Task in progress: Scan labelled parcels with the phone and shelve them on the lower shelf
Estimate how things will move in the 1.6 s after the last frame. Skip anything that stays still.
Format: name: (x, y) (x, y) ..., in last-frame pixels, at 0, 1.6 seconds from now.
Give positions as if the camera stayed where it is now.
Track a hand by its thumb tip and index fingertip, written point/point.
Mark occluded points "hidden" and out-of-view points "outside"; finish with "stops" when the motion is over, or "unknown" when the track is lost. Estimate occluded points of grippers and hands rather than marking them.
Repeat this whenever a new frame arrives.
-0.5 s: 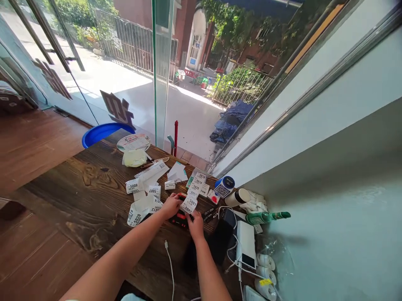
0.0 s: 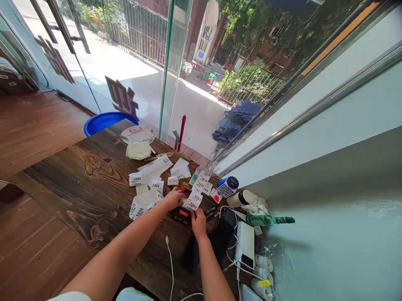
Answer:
left hand: (181, 203)/(187, 198) (176, 209)/(182, 206)
right hand: (189, 208)/(189, 207) (189, 216)/(193, 209)

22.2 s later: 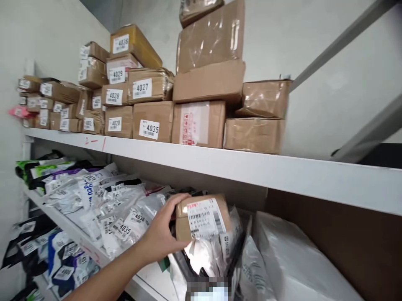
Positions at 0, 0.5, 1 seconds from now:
small cardboard parcel with shipping label: (202, 217) (148, 207) (145, 206)
left hand: (190, 235)/(184, 194) (140, 213)/(143, 188) (137, 217)/(142, 192)

